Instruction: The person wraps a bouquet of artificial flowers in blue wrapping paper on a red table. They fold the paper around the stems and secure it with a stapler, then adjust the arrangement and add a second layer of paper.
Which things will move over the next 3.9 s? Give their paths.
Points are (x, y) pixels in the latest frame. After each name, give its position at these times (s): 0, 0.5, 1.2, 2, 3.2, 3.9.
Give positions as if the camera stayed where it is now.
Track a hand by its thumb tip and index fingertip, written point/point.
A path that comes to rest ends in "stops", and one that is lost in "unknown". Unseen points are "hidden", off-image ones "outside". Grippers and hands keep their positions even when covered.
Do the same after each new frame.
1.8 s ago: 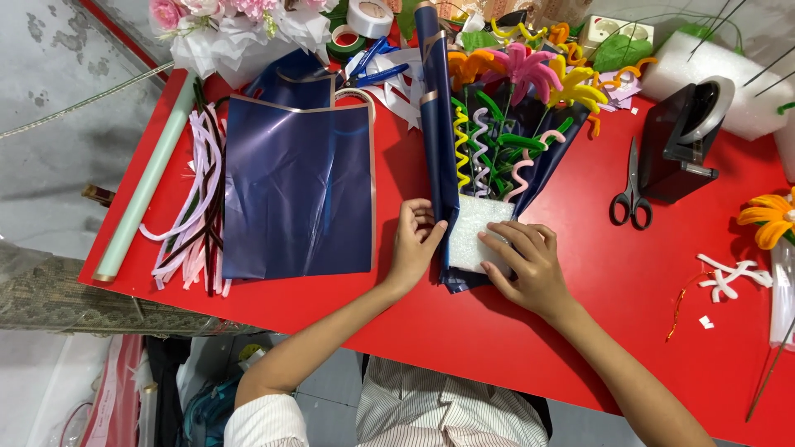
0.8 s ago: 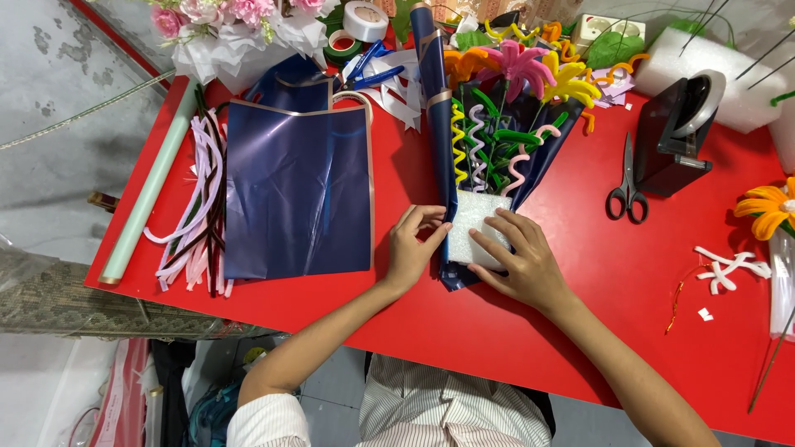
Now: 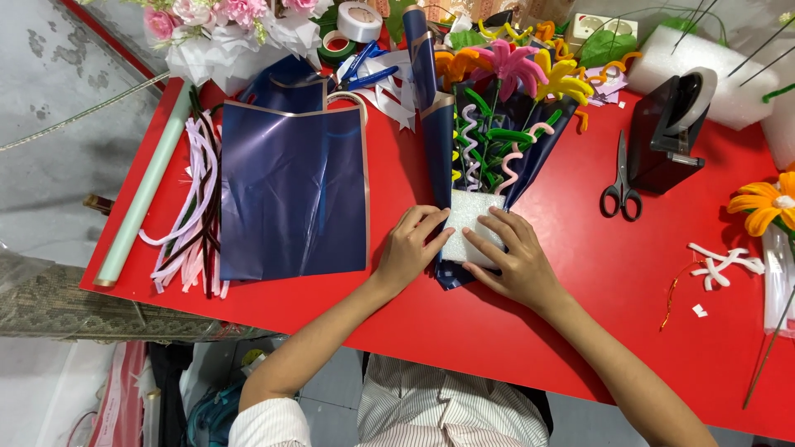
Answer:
right hand: (466, 261)/(463, 231) (463, 259)/(461, 230) (463, 258)/(459, 228) (636, 176)/(623, 163) (685, 152)/(688, 153) (691, 146)/(688, 151)

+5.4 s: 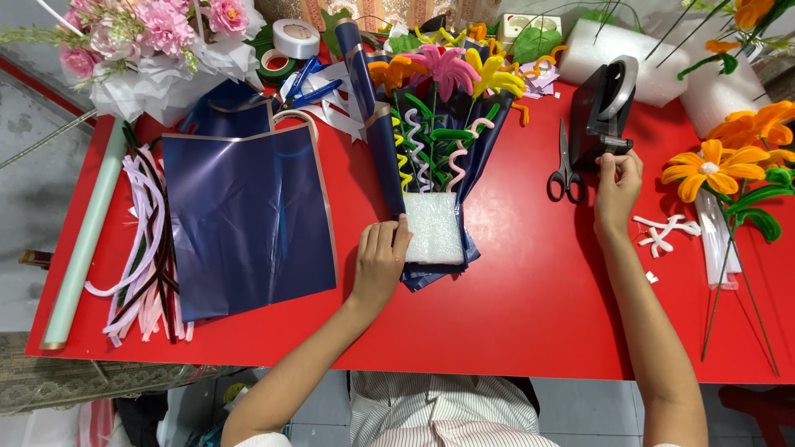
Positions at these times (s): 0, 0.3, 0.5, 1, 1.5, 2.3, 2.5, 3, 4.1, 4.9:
left hand: (410, 234)/(405, 220) (410, 234)/(404, 219) (405, 230)/(402, 216) (421, 241)/(404, 219) (416, 241)/(404, 216) (414, 243)/(389, 205) (414, 244)/(390, 206) (415, 244)/(396, 214) (412, 241)/(398, 225) (414, 240)/(396, 222)
right hand: (609, 154)/(601, 162) (604, 165)/(605, 170) (604, 177)/(611, 181) (498, 214)/(494, 210) (456, 222)/(428, 188) (411, 222)/(390, 159) (405, 223)/(389, 157) (404, 222)/(387, 153) (410, 217)/(373, 162) (414, 215)/(410, 145)

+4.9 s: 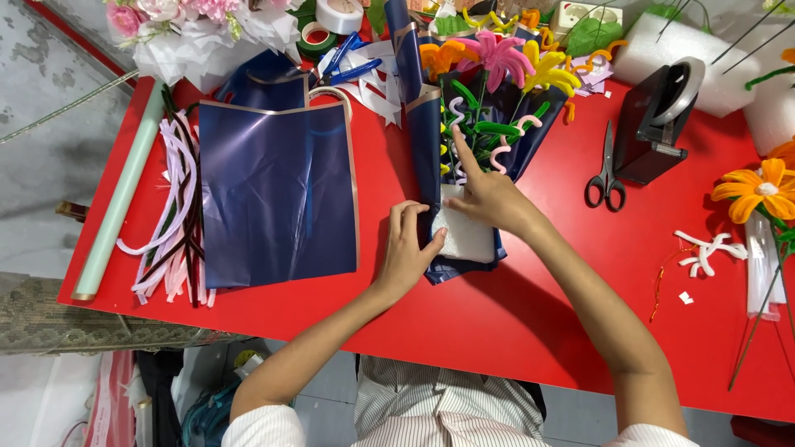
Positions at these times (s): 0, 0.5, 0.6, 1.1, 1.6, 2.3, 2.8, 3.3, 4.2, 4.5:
pipe-cleaner flower bouquet in blue wrapping paper: (479, 140) (480, 141) (480, 141) (475, 143) (467, 124) (478, 139) (477, 169) (468, 176) (478, 168) (480, 167)
left hand: (444, 230)/(428, 209) (445, 230)/(417, 195) (446, 230)/(412, 188) (452, 228)/(412, 186) (458, 246)/(424, 195) (441, 239)/(424, 198) (410, 239)/(398, 180) (380, 234)/(381, 190) (420, 242)/(394, 187) (425, 247)/(383, 180)
right hand: (448, 205)/(451, 131) (453, 204)/(458, 135) (492, 189)/(503, 171) (478, 241)/(491, 216) (470, 258)/(490, 217) (498, 234)/(490, 209) (506, 249)/(498, 249) (489, 267)/(470, 245) (469, 272)/(452, 257) (473, 274)/(457, 252)

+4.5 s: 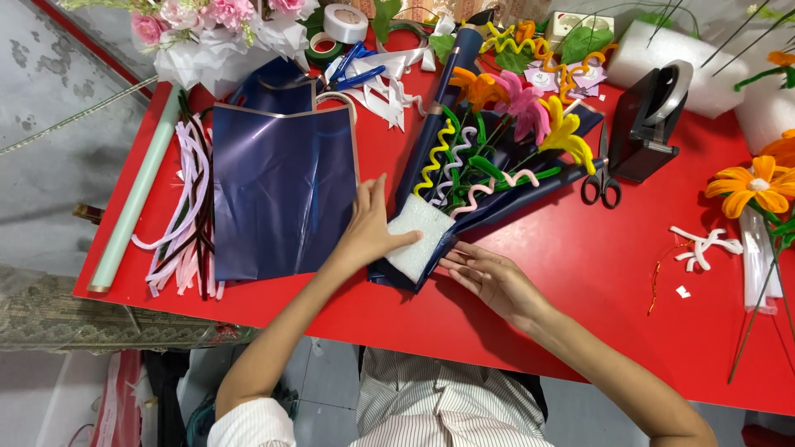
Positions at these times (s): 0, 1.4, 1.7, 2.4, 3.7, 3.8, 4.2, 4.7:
pipe-cleaner flower bouquet in blue wrapping paper: (475, 161) (470, 148) (472, 144) (468, 146) (466, 146) (466, 144) (462, 139) (458, 135)
left hand: (423, 238)/(384, 176) (411, 237)/(410, 206) (410, 238)/(409, 204) (408, 236)/(407, 202) (409, 235)/(406, 202) (409, 236)/(407, 204) (404, 231)/(402, 198) (403, 230)/(401, 198)
right hand: (469, 262)/(455, 244) (616, 185)/(596, 195) (678, 139)/(672, 143) (665, 128)/(664, 134) (606, 195)/(597, 197) (546, 218)/(535, 214) (432, 227)/(461, 178) (423, 222)/(461, 174)

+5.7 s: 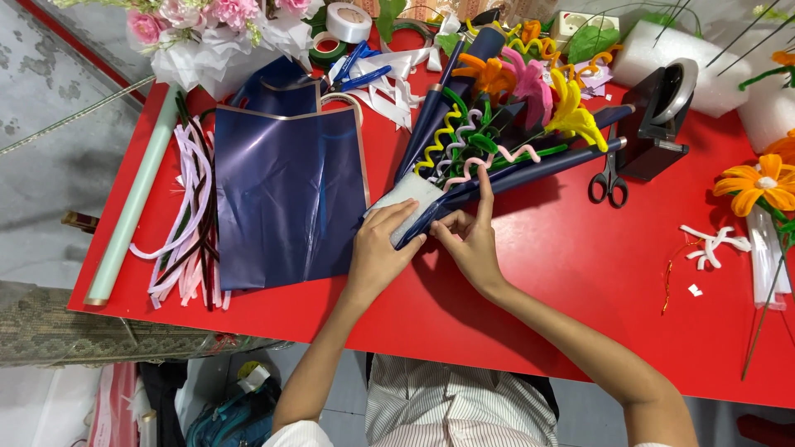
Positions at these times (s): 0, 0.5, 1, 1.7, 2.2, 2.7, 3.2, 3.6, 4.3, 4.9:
pipe-cleaner flower bouquet in blue wrapping paper: (478, 142) (482, 145) (480, 145) (480, 139) (479, 141) (485, 153) (490, 157) stops
left hand: (423, 238)/(419, 204) (426, 239)/(423, 208) (427, 240)/(423, 207) (425, 237)/(422, 204) (425, 239)/(423, 207) (418, 248)/(424, 213) (415, 251)/(426, 219) (412, 250)/(423, 218) (392, 237)/(408, 207) (399, 226)/(416, 204)
right hand: (436, 226)/(487, 168) (433, 229)/(479, 164) (437, 233)/(469, 179) (442, 231)/(456, 189) (437, 225)/(465, 170) (492, 228)/(488, 207) (479, 213)/(493, 214) (498, 217)/(504, 216) (535, 251)/(532, 230) (571, 231)/(575, 229)

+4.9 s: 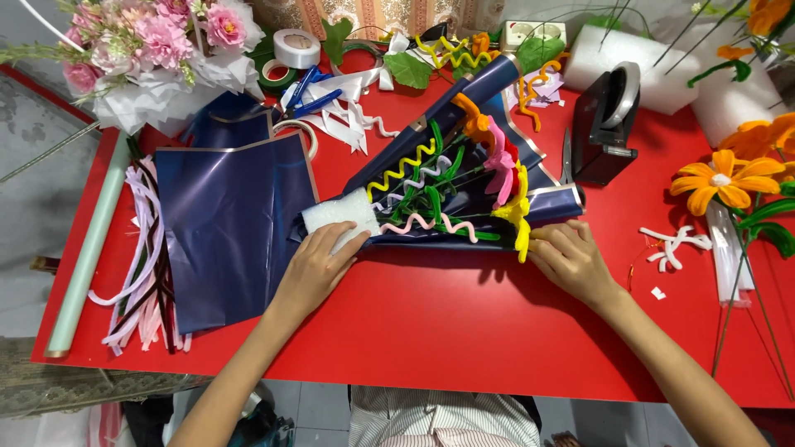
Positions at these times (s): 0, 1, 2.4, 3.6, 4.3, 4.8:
left hand: (354, 255)/(367, 233) (455, 261)/(461, 207) (442, 243)/(443, 204) (442, 242)/(441, 196) (362, 228)/(367, 206) (365, 228)/(368, 210)
right hand: (527, 248)/(530, 246) (536, 227)/(528, 202) (528, 222)/(524, 186) (515, 220)/(504, 190) (520, 233)/(510, 193) (509, 268)/(512, 237)

